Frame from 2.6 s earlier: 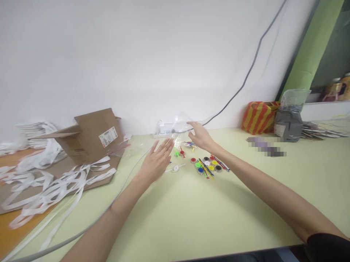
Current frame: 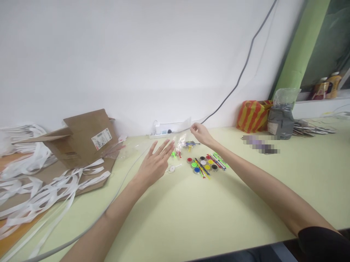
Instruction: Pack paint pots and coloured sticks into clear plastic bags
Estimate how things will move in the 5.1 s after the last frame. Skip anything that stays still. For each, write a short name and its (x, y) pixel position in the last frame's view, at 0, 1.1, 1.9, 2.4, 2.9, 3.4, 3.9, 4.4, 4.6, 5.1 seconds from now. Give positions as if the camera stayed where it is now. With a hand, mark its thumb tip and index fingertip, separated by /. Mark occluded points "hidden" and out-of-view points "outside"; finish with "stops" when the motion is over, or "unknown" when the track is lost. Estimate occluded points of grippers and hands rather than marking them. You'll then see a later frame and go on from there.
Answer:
clear plastic bag: (180, 138) (160, 150) (161, 148) (151, 144) (154, 143) (159, 149) (153, 147) (153, 141) (139, 140) (151, 146)
red paint pot with stick: (179, 154) (179, 154) (179, 154) (179, 154) (179, 154) (178, 151) (178, 124) (149, 152) (142, 153) hidden
green paint pot with stick: (173, 154) (173, 154) (173, 154) (173, 154) (173, 154) (173, 154) (173, 154) (173, 154) (173, 154) (179, 145)
left hand: (164, 160)/(178, 147) (148, 155)/(161, 142) (156, 156)/(152, 136) (152, 150)/(146, 140) (155, 151)/(147, 135) (153, 155)/(152, 141) (153, 154)/(148, 140) (156, 152)/(151, 141) (154, 149)/(148, 139) (163, 153)/(164, 145)
right hand: (192, 130)/(191, 132) (170, 150)/(161, 154) (172, 142)/(176, 146) (179, 153)/(187, 156) (180, 151)/(185, 156) (183, 157)/(187, 161) (190, 119)/(187, 122) (176, 131)/(164, 128) (179, 143)/(174, 146) (181, 140)/(180, 144)

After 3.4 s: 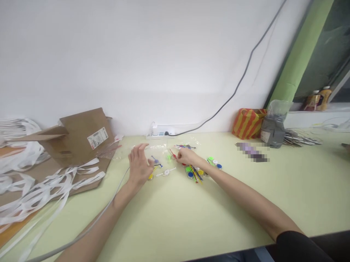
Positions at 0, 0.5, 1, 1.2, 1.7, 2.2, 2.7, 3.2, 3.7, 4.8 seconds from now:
clear plastic bag: (155, 154) (150, 151) (150, 145) (135, 143) (147, 150) (161, 160) (151, 148) (141, 147) (163, 155) (141, 147)
red paint pot with stick: (174, 155) (175, 130) (145, 156) (138, 156) hidden hidden hidden hidden hidden hidden
green paint pot with stick: (170, 157) (170, 157) (170, 157) (170, 157) (176, 149) (173, 138) (154, 151) (150, 154) (164, 165) hidden
white paint pot with stick: (167, 172) (167, 172) (167, 172) (167, 172) (167, 172) (167, 172) (167, 172) (167, 168) (173, 135) (141, 159)
left hand: (149, 159)/(149, 145) (149, 157)/(144, 144) (152, 156)/(147, 145) (150, 153)/(144, 143) (159, 158)/(160, 149) (168, 174)/(175, 161) (162, 160)/(159, 147) (158, 156)/(151, 148) (171, 170)/(171, 157) (155, 155)/(150, 147)
right hand: (179, 161)/(181, 165) (187, 127)/(184, 129) (172, 138)/(161, 134) (175, 148)/(170, 150) (177, 145)/(176, 149) (176, 130)/(178, 129) (177, 143)/(173, 143) (181, 163)/(178, 165) (184, 123)/(184, 124) (169, 169)/(159, 167)

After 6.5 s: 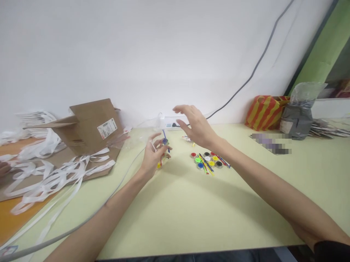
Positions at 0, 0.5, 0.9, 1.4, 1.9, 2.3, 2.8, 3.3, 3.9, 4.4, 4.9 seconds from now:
clear plastic bag: (159, 136) (149, 134) (156, 139) (170, 149) (174, 151) (172, 151) (156, 136) (150, 140) (172, 151) (175, 152) (172, 150)
green paint pot with stick: hidden hidden hidden hidden hidden hidden (164, 144) (156, 147) hidden hidden hidden
white paint pot with stick: (155, 148) (146, 147) (152, 149) (160, 151) (169, 154) (166, 155) (154, 146) (160, 149) (167, 153) (169, 154) (170, 158)
blue paint pot with stick: (165, 140) (156, 140) (163, 144) (174, 153) (179, 156) (178, 154) (164, 139) (169, 146) (177, 155) (179, 158) (179, 152)
black paint pot with stick: hidden (161, 157) (178, 135) (176, 124) (176, 139) (171, 142) (154, 131) (147, 134) (175, 143) (179, 145) (176, 142)
yellow paint pot with stick: (159, 165) (159, 165) (159, 165) (159, 165) (159, 165) (159, 165) (159, 165) (163, 158) (174, 134) (174, 143) (168, 151)
left hand: (170, 146)/(162, 135) (161, 141)/(151, 134) (169, 145)/(159, 133) (180, 155)/(176, 141) (182, 160)/(180, 142) (181, 159)/(179, 143) (170, 148)/(162, 138) (160, 150)/(153, 138) (182, 161)/(178, 144) (183, 162)/(179, 147) (180, 158)/(176, 143)
right hand: (180, 121)/(173, 114) (174, 163)/(170, 166) (185, 133)/(183, 137) (185, 113)/(186, 119) (181, 129)/(181, 137) (179, 137)/(170, 137) (182, 131)/(174, 126) (172, 158)/(172, 161) (182, 126)/(180, 129) (180, 133)/(177, 138) (175, 138)/(167, 133)

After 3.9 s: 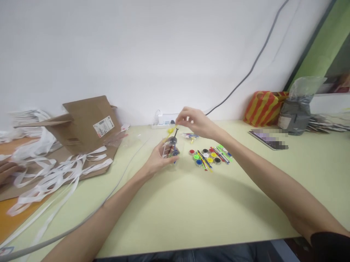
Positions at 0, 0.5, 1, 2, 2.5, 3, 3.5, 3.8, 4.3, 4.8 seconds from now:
clear plastic bag: (170, 148) (173, 150) (170, 147) (180, 152) (183, 154) (183, 151) (187, 151) (185, 151) (183, 151) (180, 154)
white paint pot with stick: (165, 151) (167, 151) (169, 155) (173, 162) hidden hidden hidden hidden hidden (173, 152)
blue paint pot with stick: (175, 152) (178, 155) (177, 149) (183, 154) (188, 161) (184, 157) (185, 156) stops
black paint pot with stick: (173, 140) (177, 142) (174, 139) (180, 141) (187, 147) (188, 146) (193, 148) (194, 161) hidden hidden
yellow paint pot with stick: (171, 131) (172, 140) (166, 149) (174, 159) (181, 162) (177, 158) (178, 158) (178, 158) (176, 156) (176, 157)
left hand: (181, 158)/(176, 141) (181, 159)/(177, 144) (179, 155)/(174, 140) (183, 169)/(182, 145) (187, 168)/(187, 166) (184, 162)/(182, 151) (182, 160)/(183, 149) (190, 164)/(185, 148) stops
right hand: (180, 123)/(178, 126) (178, 130)/(174, 135) (173, 135)/(165, 130) (190, 152)/(186, 137) (193, 154)/(190, 155) (196, 148)/(193, 150) (200, 148)/(196, 152) (202, 144)/(200, 148) (205, 145)/(202, 137) outside

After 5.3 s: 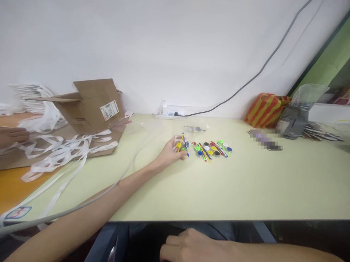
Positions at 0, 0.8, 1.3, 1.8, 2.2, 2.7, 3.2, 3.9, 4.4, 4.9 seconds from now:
clear plastic bag: (181, 143) (178, 142) (177, 141) (178, 142) (182, 141) (183, 143) (182, 145) (180, 152) (185, 156) (183, 154)
red paint pot with stick: hidden hidden hidden hidden (178, 154) hidden hidden (175, 157) (180, 164) (178, 162)
green paint pot with stick: hidden hidden hidden (176, 144) (181, 143) (183, 146) (183, 147) (180, 157) (186, 163) (184, 161)
blue paint pot with stick: (186, 145) (184, 145) (183, 143) (184, 140) (186, 139) (185, 141) (185, 142) (184, 152) (190, 158) (188, 157)
black paint pot with stick: hidden (177, 124) (172, 141) (172, 139) (174, 138) (173, 139) (175, 137) (174, 145) (180, 149) (179, 150)
yellow paint pot with stick: (179, 146) (176, 147) (175, 145) (176, 144) (177, 144) (177, 144) (178, 143) (175, 152) (183, 158) (180, 157)
left hand: (191, 153)/(185, 141) (188, 150)/(181, 144) (187, 147)/(180, 137) (188, 147)/(178, 134) (190, 145)/(180, 130) (189, 153)/(176, 124) (189, 155)/(178, 125) (182, 139)/(183, 141) (181, 136)/(186, 141) (179, 134)/(180, 137)
right hand: outside (176, 114)/(178, 117) (181, 126)/(177, 125) (179, 115)/(176, 104) (189, 150)/(190, 134) (191, 152)/(189, 141) (193, 147)/(194, 149) (191, 146)/(189, 143) (197, 138)/(193, 142) (198, 137)/(196, 137)

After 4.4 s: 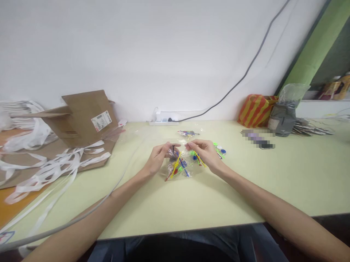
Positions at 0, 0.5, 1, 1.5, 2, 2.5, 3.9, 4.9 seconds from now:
clear plastic bag: (178, 163) (176, 161) (180, 166) (180, 171) (179, 177) (177, 177) (195, 131) hidden
red paint pot with stick: (174, 171) (172, 169) (176, 176) (174, 181) (174, 185) (172, 184) hidden hidden
green paint pot with stick: (180, 170) (178, 168) (183, 174) (181, 178) (181, 183) (179, 183) hidden hidden
blue paint pot with stick: (184, 164) (181, 163) (186, 168) (186, 173) (186, 179) (183, 178) hidden hidden
black paint pot with stick: (173, 156) (172, 157) (175, 161) (175, 165) (176, 169) (173, 169) hidden hidden
yellow paint pot with stick: (176, 165) (174, 164) (177, 168) (176, 172) (177, 177) (174, 176) hidden hidden
left hand: (172, 143)/(179, 147) (171, 141)/(173, 144) (172, 144)/(174, 142) (169, 146)/(172, 151) (179, 152)/(173, 139) (181, 151)/(180, 156) (170, 144)/(170, 139) (170, 145)/(169, 140)
right hand: (189, 143)/(186, 147) (190, 143)/(189, 143) (192, 142)/(189, 139) (195, 145)/(190, 152) (182, 153)/(185, 160) (181, 154)/(182, 161) (196, 122)/(196, 124) (190, 135)/(187, 134)

